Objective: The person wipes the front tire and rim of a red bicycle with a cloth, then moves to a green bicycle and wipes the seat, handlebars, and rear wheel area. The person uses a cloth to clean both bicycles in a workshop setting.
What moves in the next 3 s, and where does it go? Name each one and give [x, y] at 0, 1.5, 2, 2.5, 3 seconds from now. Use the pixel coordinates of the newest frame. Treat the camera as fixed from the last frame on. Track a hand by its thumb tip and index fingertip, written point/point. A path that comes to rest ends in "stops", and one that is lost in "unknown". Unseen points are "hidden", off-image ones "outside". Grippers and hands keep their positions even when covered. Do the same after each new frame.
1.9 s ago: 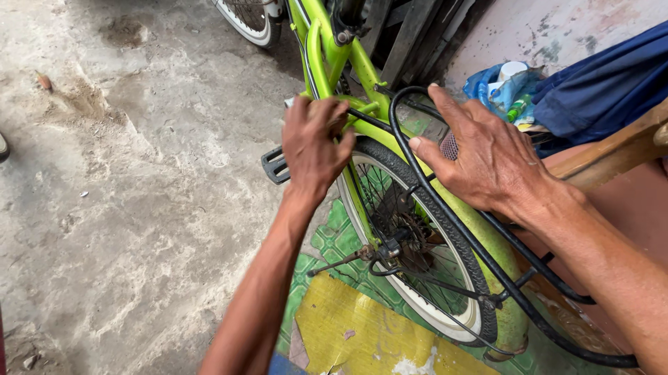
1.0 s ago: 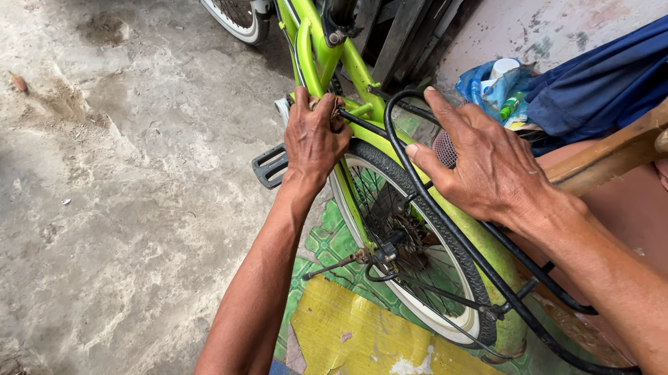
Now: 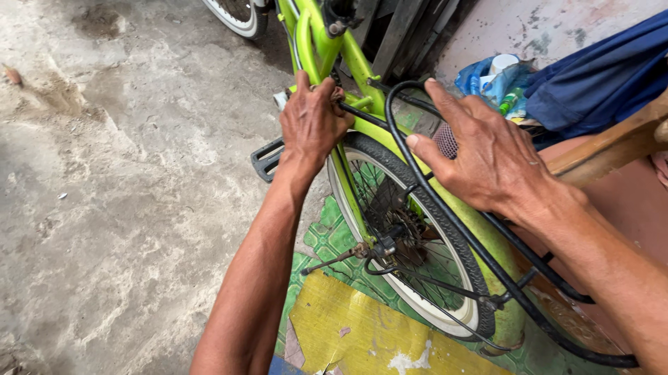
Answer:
brown cleaning cloth: [336, 99] [316, 134] [344, 216] [320, 233] [357, 262]
left hand: [337, 112]/[328, 93] [321, 140]/[328, 129] [354, 218]/[349, 203] [323, 232]/[322, 227] [355, 272]/[356, 257]
right hand: [416, 143]/[440, 80] [420, 142]/[440, 81] [421, 139]/[437, 79] [425, 138]/[439, 78] [421, 139]/[426, 73]

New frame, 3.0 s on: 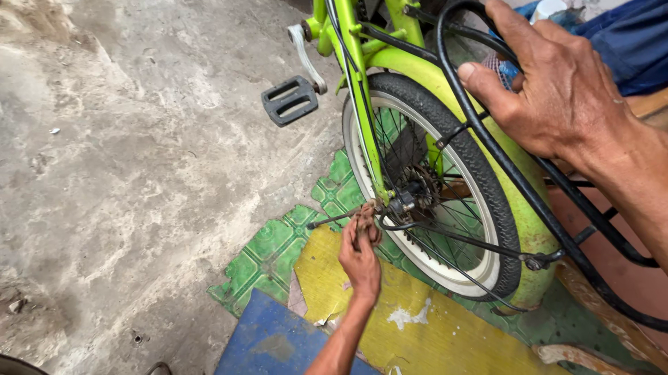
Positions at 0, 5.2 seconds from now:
brown cleaning cloth: [366, 217] [465, 283]
left hand: [364, 227]/[365, 212] [441, 262]/[446, 252]
right hand: [467, 74]/outside [469, 73]/[485, 47]

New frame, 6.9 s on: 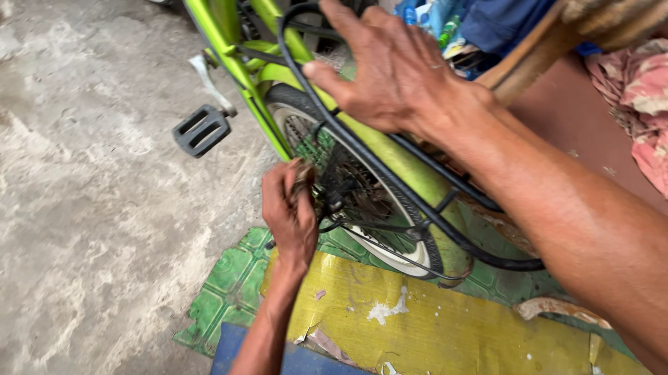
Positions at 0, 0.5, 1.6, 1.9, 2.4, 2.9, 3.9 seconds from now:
brown cleaning cloth: [302, 177] [309, 206] [312, 177] [318, 188] [249, 112] [285, 156] [214, 173]
left hand: [300, 176]/[297, 166] [301, 199]/[301, 191] [316, 174]/[320, 185] [326, 186]/[326, 197] [256, 112]/[242, 100] [253, 119]/[276, 130] [171, 136]/[189, 146]

